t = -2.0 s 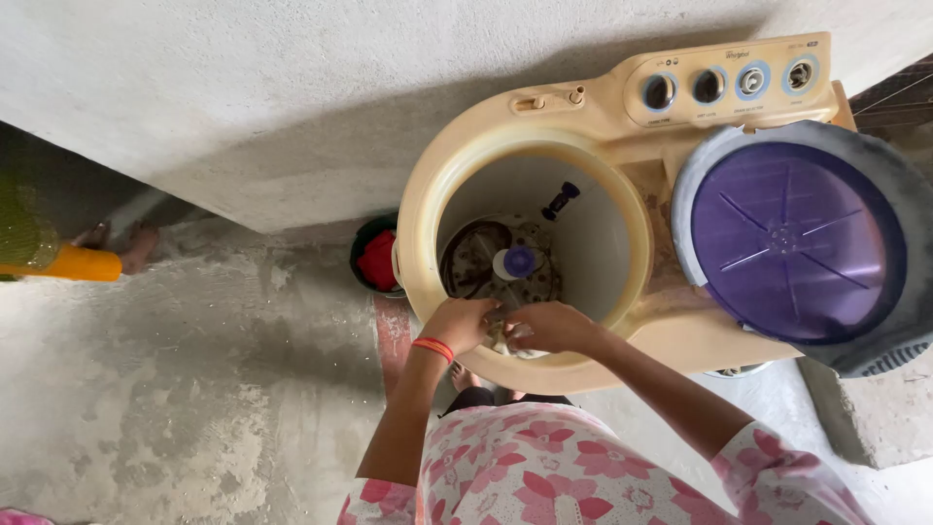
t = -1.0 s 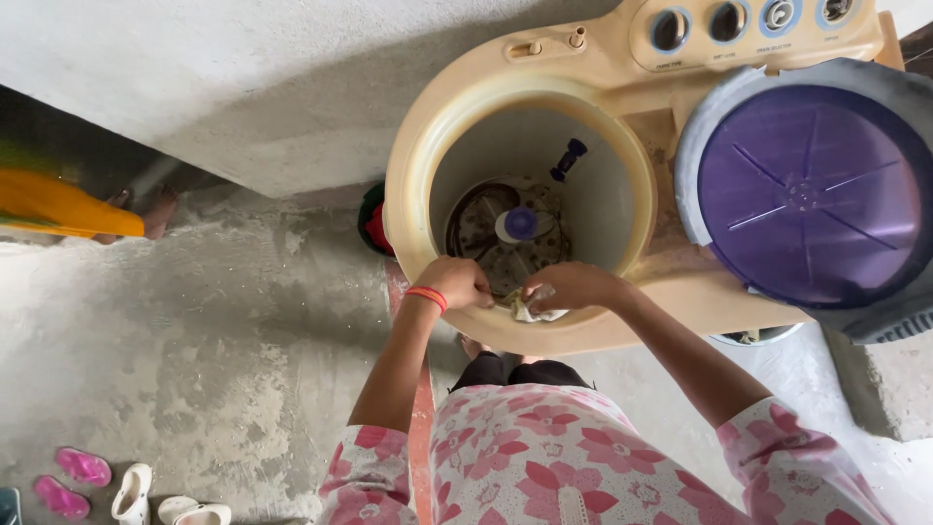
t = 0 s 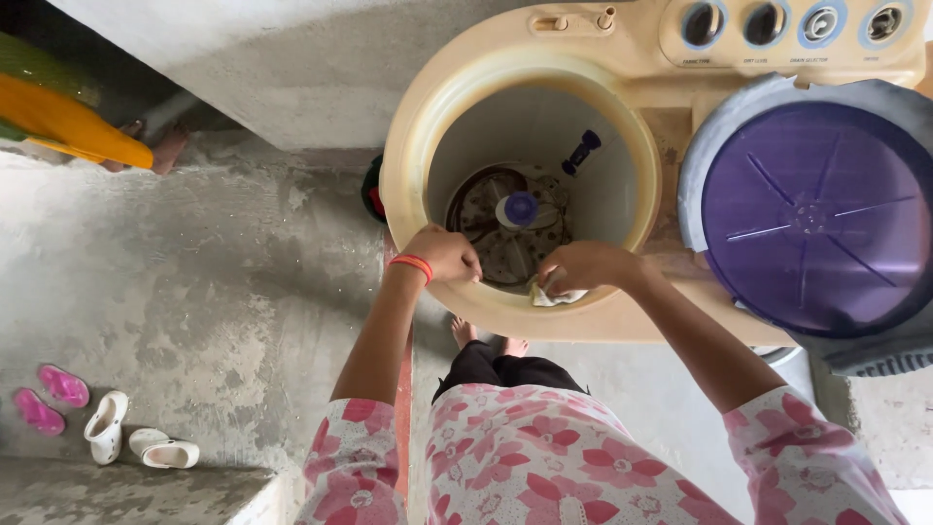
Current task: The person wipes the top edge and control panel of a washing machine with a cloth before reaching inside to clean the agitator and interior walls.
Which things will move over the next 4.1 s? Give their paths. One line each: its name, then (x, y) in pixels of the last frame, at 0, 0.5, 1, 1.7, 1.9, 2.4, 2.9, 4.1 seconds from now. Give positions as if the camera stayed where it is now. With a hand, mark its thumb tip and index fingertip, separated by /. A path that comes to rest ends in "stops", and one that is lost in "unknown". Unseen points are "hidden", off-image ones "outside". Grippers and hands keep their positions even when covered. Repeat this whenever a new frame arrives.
pale yellow-white cleaning cloth: (553, 295) (507, 291) (566, 295) (495, 295) (502, 297) (473, 282) (454, 268) (456, 91)
left hand: (471, 276)/(475, 276) (479, 281)/(478, 272) (478, 283)/(477, 280) (472, 278)/(486, 274) (475, 282)/(485, 277) (468, 253)/(473, 243) (432, 203)/(443, 203) (409, 159)/(413, 119)
right hand: (553, 295)/(541, 284) (508, 294)/(503, 282) (565, 302)/(555, 288) (494, 291)/(491, 278) (499, 297)/(498, 283) (473, 285)/(471, 273) (448, 266)/(450, 253) (454, 122)/(446, 97)

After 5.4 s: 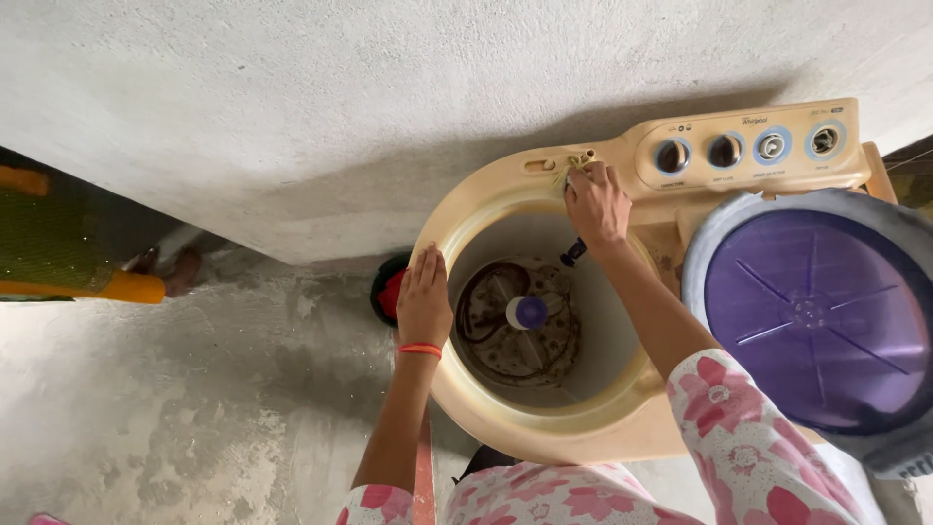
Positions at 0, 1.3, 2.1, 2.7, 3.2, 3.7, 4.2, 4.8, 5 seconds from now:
pale yellow-white cleaning cloth: (580, 175) (584, 166) (609, 185) (616, 173) (566, 167) (479, 194) (561, 174) (628, 137) (630, 134)
right hand: (572, 185)/(571, 173) (567, 167)/(566, 164) (590, 196)/(589, 196) (602, 179)/(597, 173) (548, 181)/(544, 175) (473, 217)/(460, 206) (549, 194)/(539, 183) (611, 159)/(607, 151) (606, 154)/(603, 143)

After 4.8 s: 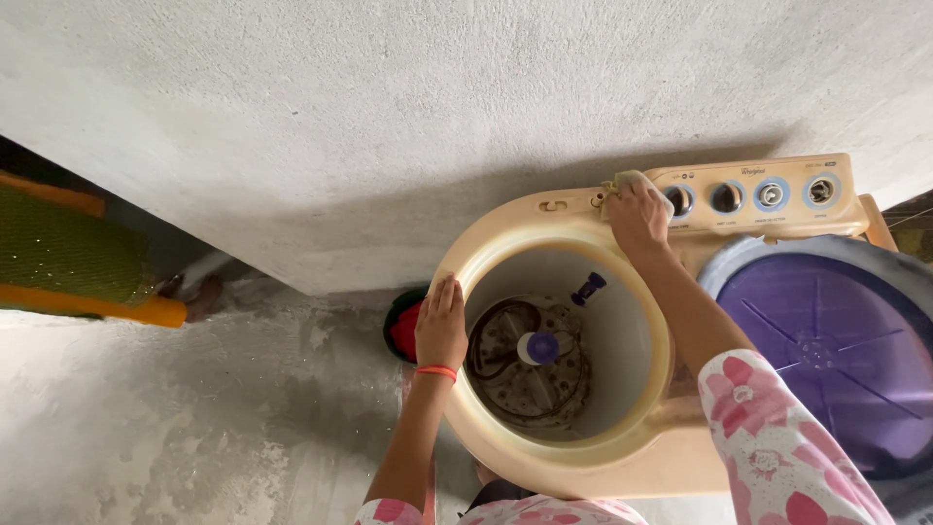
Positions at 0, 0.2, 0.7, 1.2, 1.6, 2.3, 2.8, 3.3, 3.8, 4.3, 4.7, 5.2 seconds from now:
pale yellow-white cleaning cloth: (633, 188) (635, 186) (633, 227) (632, 202) (636, 232) (640, 253) (626, 244) (545, 239) (529, 244) (589, 241) (600, 206) (597, 213)
right hand: (617, 207)/(613, 200) (612, 203)/(610, 193) (620, 249)/(616, 239) (612, 218)/(613, 213) (619, 249)/(620, 237) (628, 267)/(631, 255) (613, 258)/(615, 246) (522, 251)/(518, 235) (514, 264)/(504, 249) (584, 249)/(584, 237) (576, 224)/(582, 202) (562, 241)/(581, 195)

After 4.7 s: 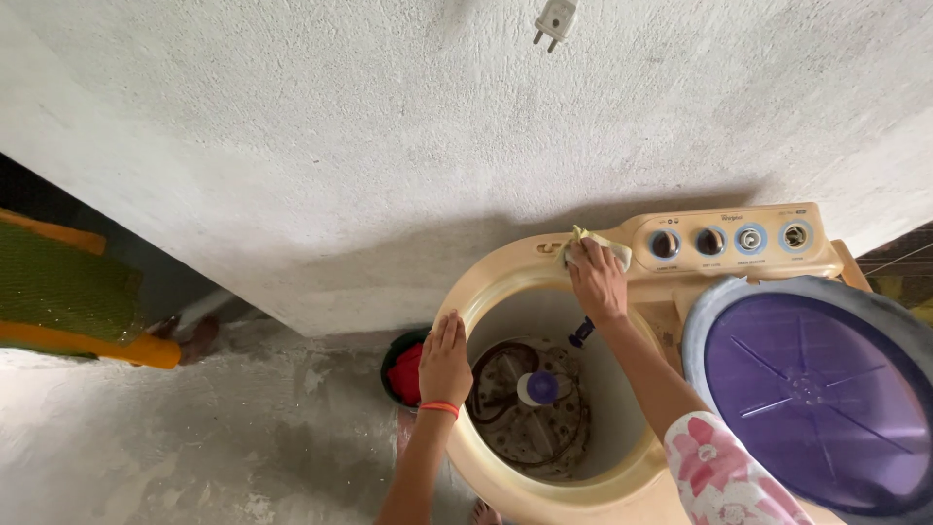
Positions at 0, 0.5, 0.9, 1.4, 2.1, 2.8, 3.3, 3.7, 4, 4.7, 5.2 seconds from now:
right hand: (571, 265)/(576, 244) (558, 282)/(574, 238) (580, 280)/(562, 250) (580, 279)/(562, 253) (578, 286)/(561, 258) (576, 280)/(558, 257) (569, 276)/(555, 247) (552, 272)/(542, 247) (546, 280)/(544, 246) (550, 276)/(546, 249) (580, 285)/(574, 252)

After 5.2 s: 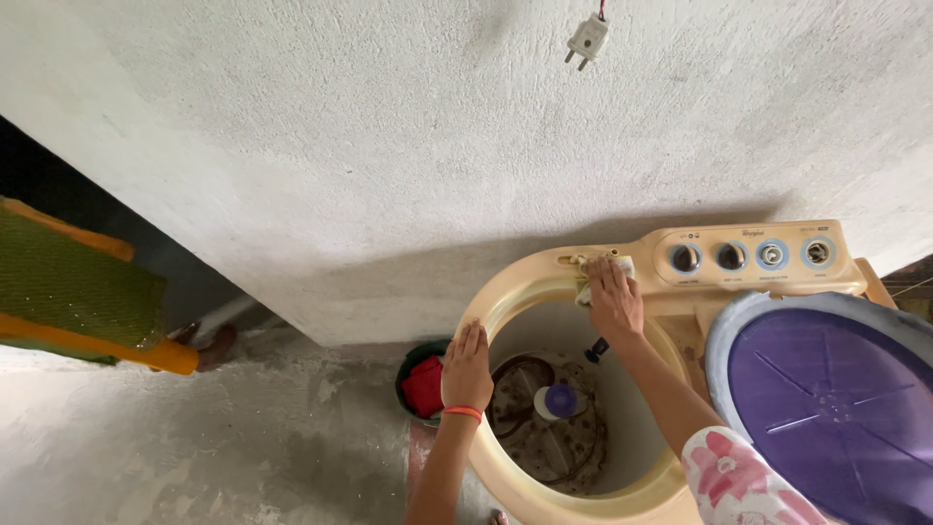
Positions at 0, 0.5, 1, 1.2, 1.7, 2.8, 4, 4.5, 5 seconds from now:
pale yellow-white cleaning cloth: (605, 274) (606, 278) (612, 286) (613, 283) (612, 281) (626, 277) (628, 283) (606, 280) (601, 262)
right hand: (597, 295)/(592, 261) (595, 303)/(593, 267) (595, 306)/(602, 271) (597, 304)/(603, 266) (596, 302)/(605, 268) (614, 289)/(623, 262) (617, 299)/(620, 277) (589, 296)/(589, 265) (582, 282)/(588, 253)

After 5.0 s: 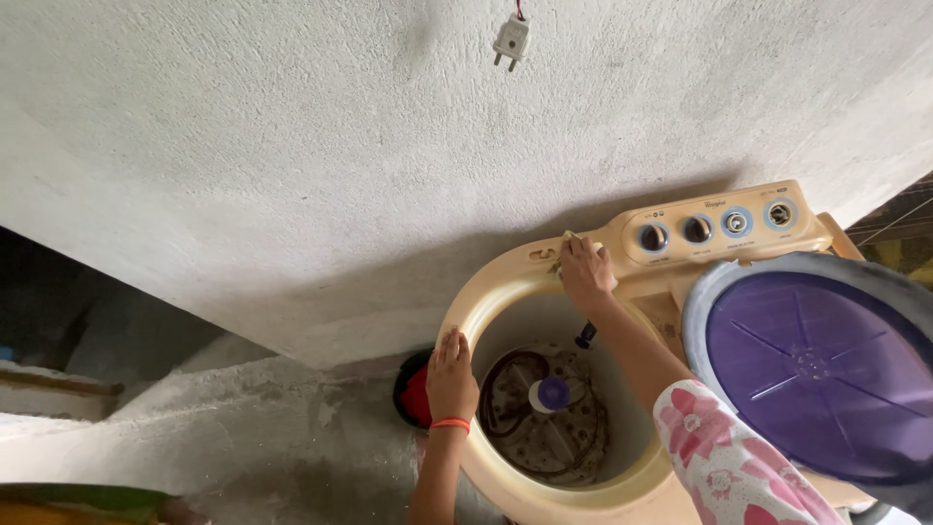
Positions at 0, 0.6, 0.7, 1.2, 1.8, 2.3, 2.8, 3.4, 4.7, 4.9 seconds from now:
pale yellow-white cleaning cloth: (577, 251) (561, 254) (563, 253) (602, 276) (604, 245) (627, 296) (583, 280) (598, 287) (551, 286) (514, 299)
right hand: (561, 273)/(564, 244) (554, 269)/(540, 228) (556, 272)/(543, 228) (593, 291)/(586, 264) (601, 263)/(594, 247) (618, 317)/(614, 290) (565, 306)/(560, 278) (587, 302)/(583, 284) (557, 295)/(544, 268) (524, 305)/(502, 282)

